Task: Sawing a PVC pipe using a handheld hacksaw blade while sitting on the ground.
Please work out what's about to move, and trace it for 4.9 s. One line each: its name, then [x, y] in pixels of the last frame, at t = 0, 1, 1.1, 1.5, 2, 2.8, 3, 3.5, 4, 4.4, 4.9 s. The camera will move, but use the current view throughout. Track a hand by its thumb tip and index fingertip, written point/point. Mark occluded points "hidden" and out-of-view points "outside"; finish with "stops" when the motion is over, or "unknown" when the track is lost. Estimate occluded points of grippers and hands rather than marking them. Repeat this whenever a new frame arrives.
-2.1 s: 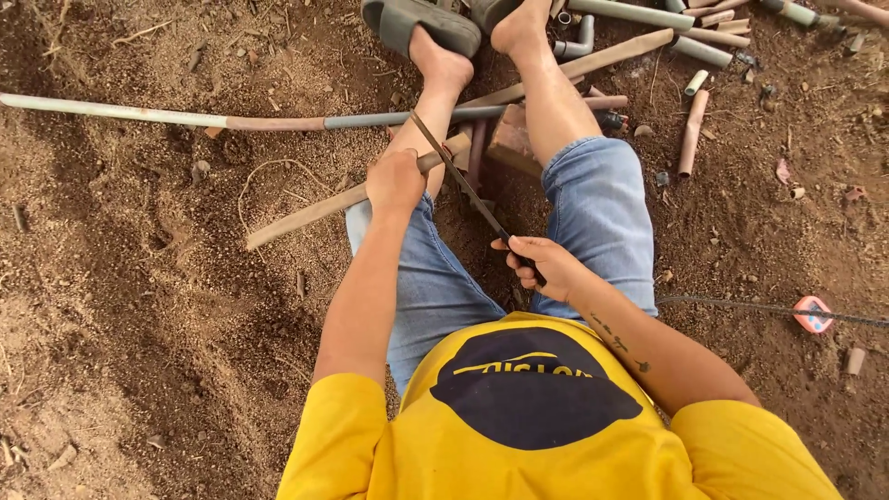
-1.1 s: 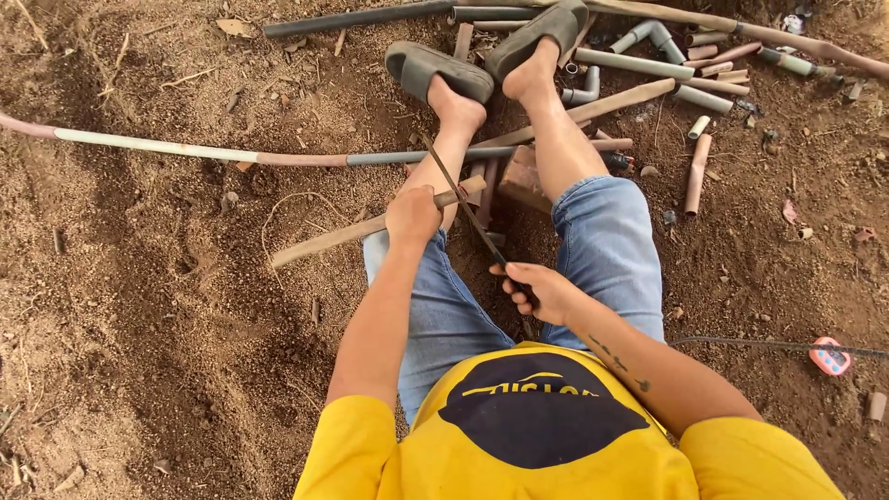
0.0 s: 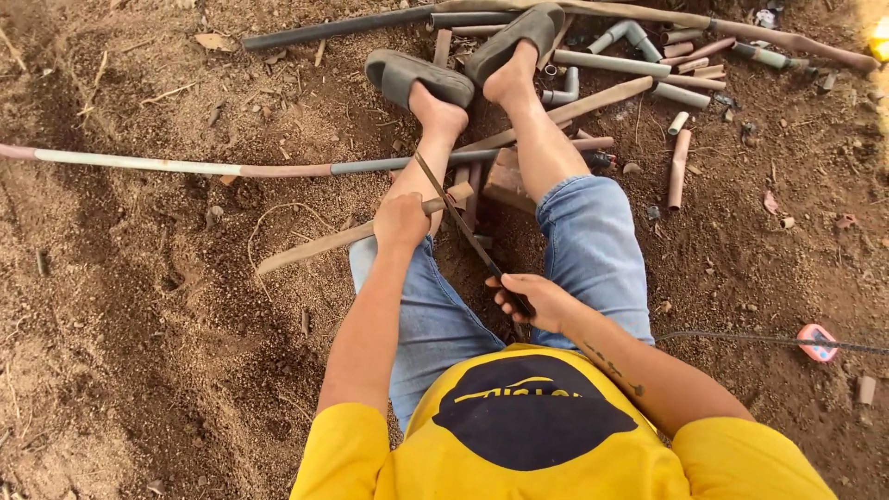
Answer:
hacksaw blade with black handle: [471, 237] [455, 208] [461, 220] [454, 203] [461, 211] [464, 220] [472, 234] [477, 240] [475, 238] [461, 210] [461, 214]
right hand: [500, 272]/[488, 278] [482, 245]/[471, 255] [490, 260]/[480, 269] [482, 240]/[471, 250] [493, 250]/[482, 259] [492, 263]/[482, 271] [506, 276]/[495, 283] [508, 280]/[495, 288] [502, 273]/[491, 281] [485, 239]/[474, 250] [488, 246]/[477, 255]

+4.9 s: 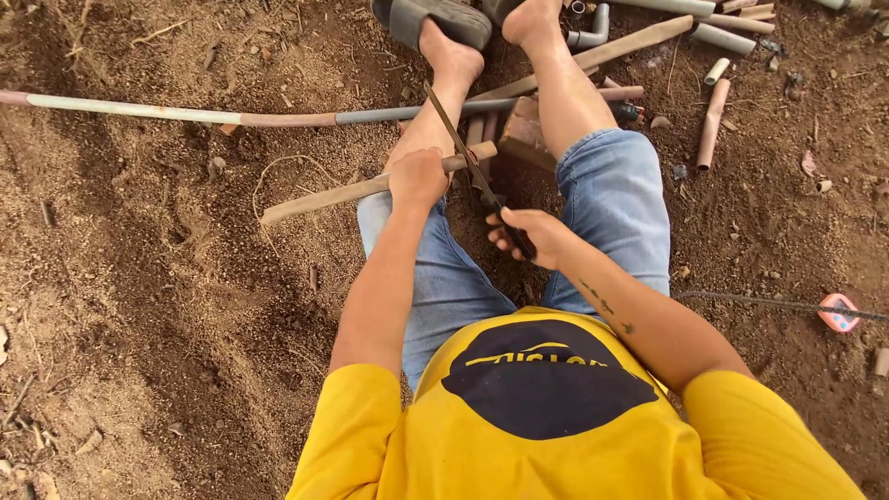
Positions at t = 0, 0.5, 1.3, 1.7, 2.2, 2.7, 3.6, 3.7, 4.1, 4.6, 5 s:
hacksaw blade with black handle: [476, 174] [490, 191] [473, 158] [493, 194] [494, 205] [483, 192] [484, 179] [481, 171] [485, 190] [492, 202] [468, 165]
right hand: [504, 210]/[491, 218] [521, 230]/[509, 240] [497, 195]/[484, 206] [523, 230]/[511, 241] [522, 244]/[509, 254] [509, 227]/[497, 238] [515, 215]/[507, 215] [514, 202]/[500, 209] [521, 224]/[504, 240] [525, 241]/[512, 256] [494, 204]/[483, 221]

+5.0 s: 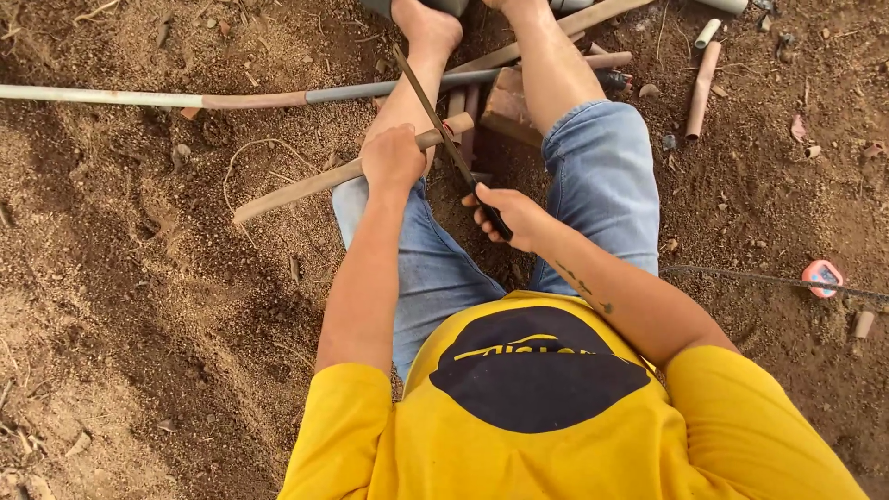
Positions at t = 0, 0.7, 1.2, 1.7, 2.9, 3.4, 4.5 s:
hacksaw blade with black handle: [450, 144] [468, 166] [453, 153] [446, 136] [455, 148] [457, 141] [471, 157]
right hand: [480, 184]/[469, 202] [506, 217]/[495, 236] [488, 202]/[479, 220] [472, 180]/[463, 197] [480, 188]/[472, 204] [486, 178]/[476, 197] [498, 188]/[486, 204]

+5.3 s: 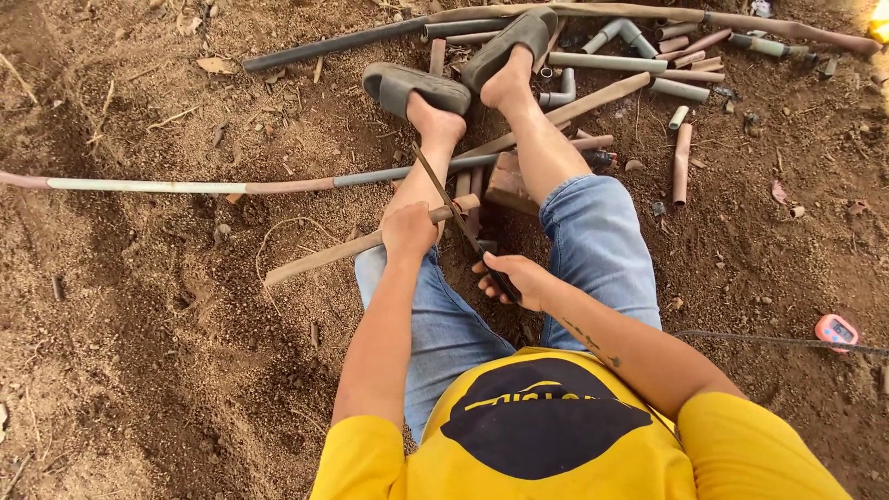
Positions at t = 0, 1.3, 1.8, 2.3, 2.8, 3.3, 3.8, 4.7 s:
dusty brown PVC pipe: [371, 240] [370, 230] [370, 228] [370, 229] [369, 227] [366, 227] [369, 226] [358, 223]
hacksaw blade with black handle: [463, 225] [477, 242] [470, 226] [471, 225] [470, 222] [460, 208] [461, 204] [470, 225]
right hand: [485, 254]/[479, 268] [498, 268]/[491, 285] [490, 252]/[484, 268] [489, 248]/[483, 264] [488, 244]/[480, 262] [481, 226]/[472, 245] [481, 220]/[472, 235] [496, 254]/[488, 265]

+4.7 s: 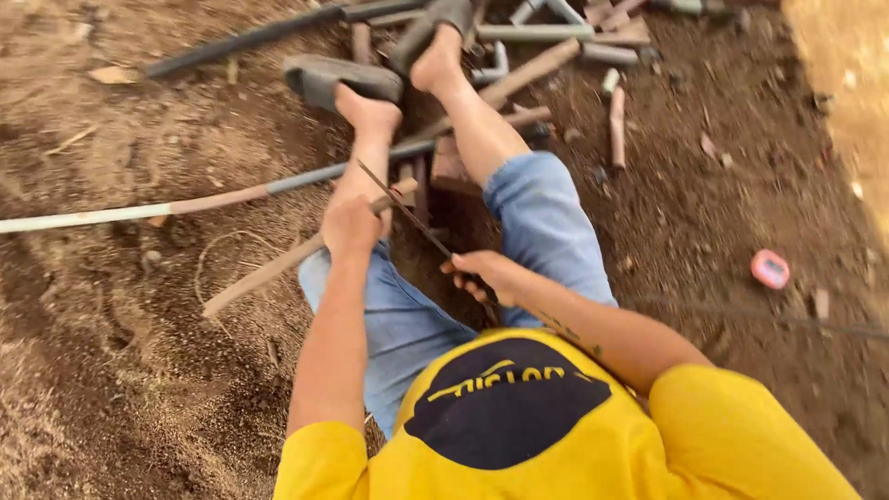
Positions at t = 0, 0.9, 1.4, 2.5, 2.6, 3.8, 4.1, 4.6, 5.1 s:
hacksaw blade with black handle: [424, 232] [410, 234] [425, 240] [411, 221] [418, 231] [426, 233] [431, 236] [436, 243] [442, 252]
right hand: [454, 257]/[448, 269] [438, 274]/[430, 282] [451, 272]/[443, 283] [435, 247]/[428, 259] [442, 256]/[434, 267] [454, 262]/[442, 275] [457, 264]/[446, 276] [464, 267]/[453, 281] [468, 278]/[456, 292]

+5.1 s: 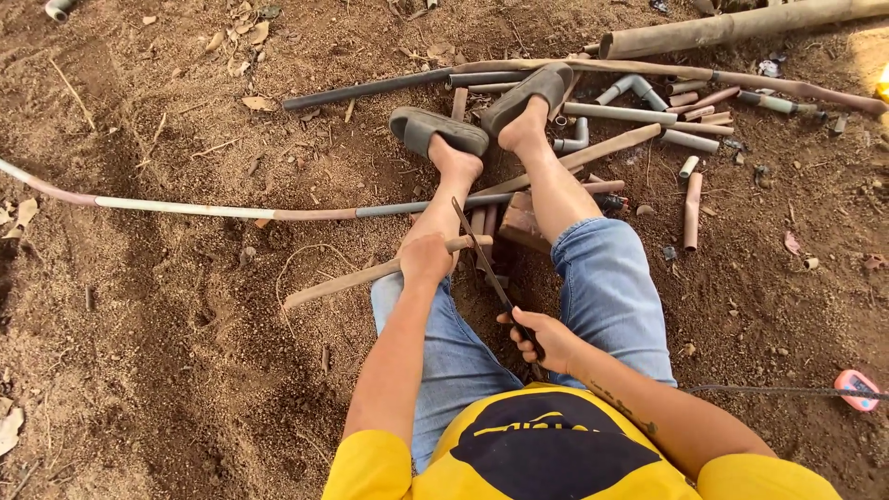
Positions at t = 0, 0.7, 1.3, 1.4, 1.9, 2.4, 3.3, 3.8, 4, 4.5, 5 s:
hacksaw blade with black handle: [495, 279] [496, 268] [490, 271] [491, 272] [486, 267] [474, 249] [492, 275] [486, 268] [494, 281] [477, 250] [475, 245]
right hand: [515, 308]/[502, 320] [524, 296]/[512, 307] [525, 307]/[512, 319] [525, 312]/[511, 322] [515, 299]/[500, 310] [503, 278]/[486, 291] [520, 304]/[506, 318] [511, 292]/[497, 307] [520, 307]/[507, 324] [499, 273]/[485, 289] [496, 267]/[484, 282]

